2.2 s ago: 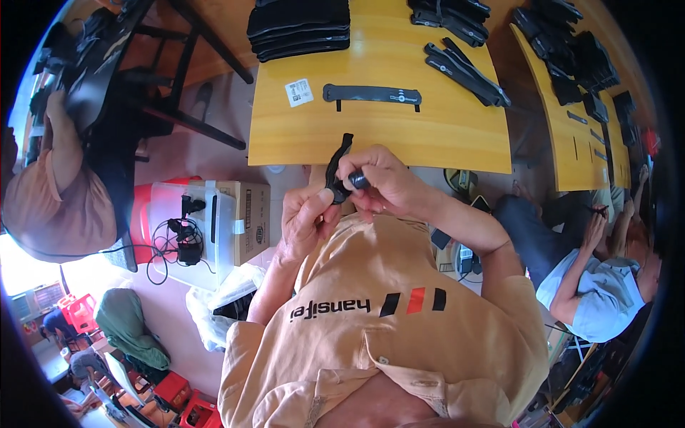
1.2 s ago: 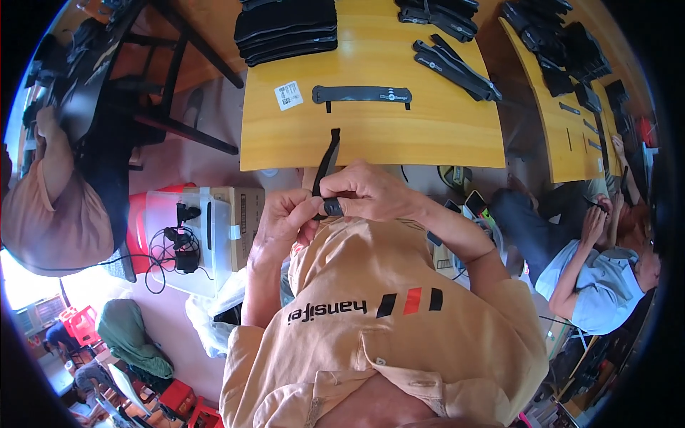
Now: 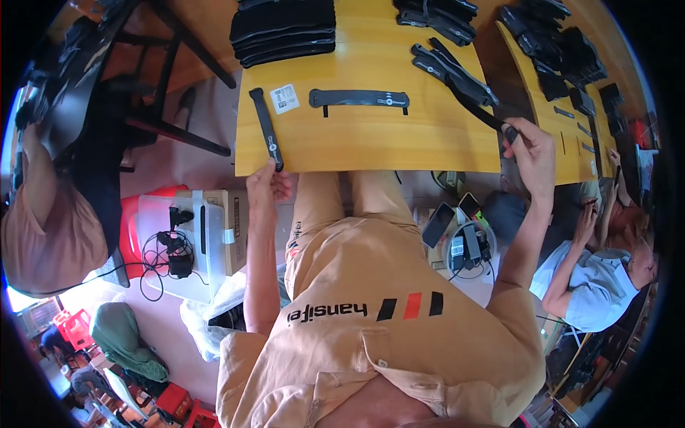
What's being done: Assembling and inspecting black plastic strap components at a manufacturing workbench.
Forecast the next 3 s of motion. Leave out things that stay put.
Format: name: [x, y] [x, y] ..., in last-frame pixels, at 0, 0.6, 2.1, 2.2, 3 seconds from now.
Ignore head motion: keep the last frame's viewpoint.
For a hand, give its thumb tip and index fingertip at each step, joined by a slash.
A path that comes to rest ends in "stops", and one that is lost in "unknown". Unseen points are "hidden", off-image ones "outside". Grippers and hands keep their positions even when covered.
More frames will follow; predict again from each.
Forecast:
black strap with white logo: [474, 108] [427, 176] [359, 111] stops
left hand: [268, 158]/[283, 171] [354, 161]/[346, 131] [313, 111]/[311, 110] stops
right hand: [512, 130]/[506, 128] [468, 178]/[442, 166] [415, 123]/[409, 111] stops

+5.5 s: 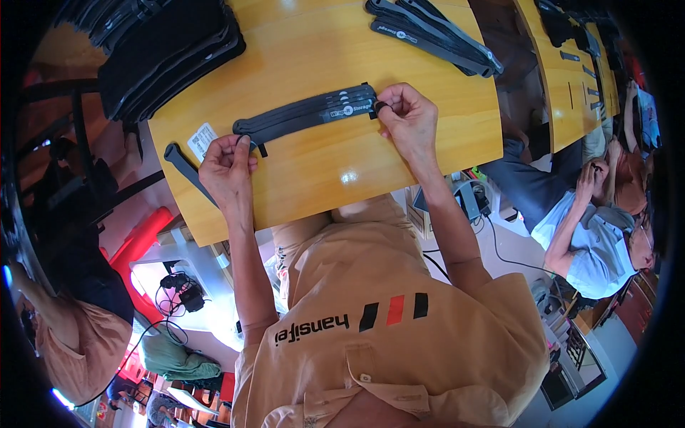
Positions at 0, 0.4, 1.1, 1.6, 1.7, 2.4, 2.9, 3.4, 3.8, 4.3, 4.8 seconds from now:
black strap with white logo: [193, 174] [193, 174] [193, 174] [193, 174] [193, 174] [193, 174] [193, 174] [193, 174] [208, 174] [253, 228] [247, 227]
left hand: [244, 137]/[242, 140] [244, 137]/[242, 139] [245, 135]/[242, 139] [243, 133]/[234, 139] [243, 132]/[233, 138] [307, 146]/[286, 116] [341, 144]/[319, 103] [258, 151]/[205, 140] [234, 192]/[213, 190] [281, 214]/[280, 214] [296, 233]/[302, 215]
right hand: [381, 107]/[379, 99] [380, 106]/[379, 99] [379, 107]/[378, 100] [376, 105]/[377, 100] [376, 105]/[378, 99] [391, 118]/[387, 96] [373, 129]/[370, 99] [379, 126]/[374, 99] [401, 121]/[393, 104] [319, 249]/[297, 241] [332, 230]/[314, 229]

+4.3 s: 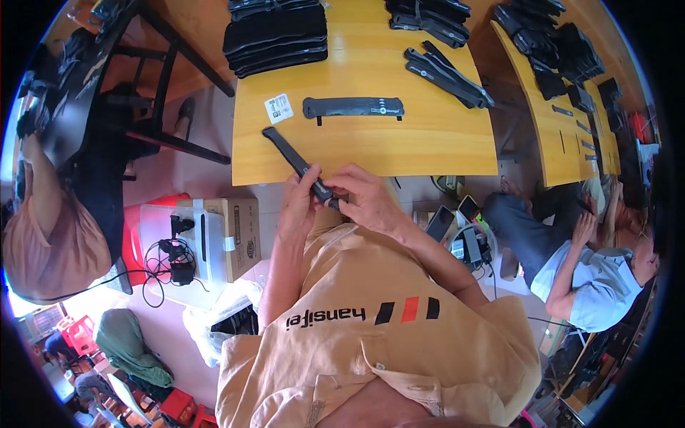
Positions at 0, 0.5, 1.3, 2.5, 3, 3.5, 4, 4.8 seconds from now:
black strap with white logo: [296, 163] [296, 153] [305, 152] [299, 155] [299, 155] [296, 154] [295, 155] [292, 173]
left hand: [319, 168]/[316, 171] [329, 176]/[336, 168] [336, 179]/[342, 176] [333, 178]/[340, 184] [332, 185]/[331, 200] [327, 186]/[326, 200] [318, 186]/[322, 201] [313, 218]/[312, 236]
right hand: [342, 201]/[328, 182] [357, 185]/[344, 173] [363, 194]/[348, 184] [347, 189]/[344, 181] [340, 191]/[340, 185] [337, 190]/[338, 182] [335, 190]/[335, 183] [331, 225]/[340, 221]

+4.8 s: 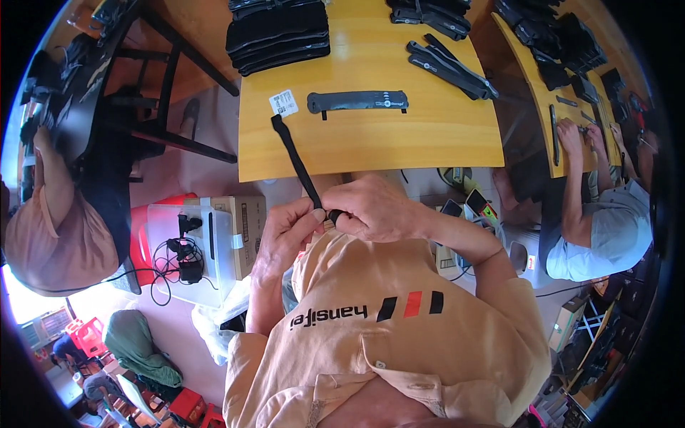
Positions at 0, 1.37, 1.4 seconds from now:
black strap with white logo: [299, 166] [337, 181] [339, 180]
left hand: [320, 211]/[319, 229] [332, 208]/[336, 233] [332, 209]/[336, 234]
right hand: [339, 217]/[347, 213] [351, 212]/[359, 224] [352, 207]/[363, 223]

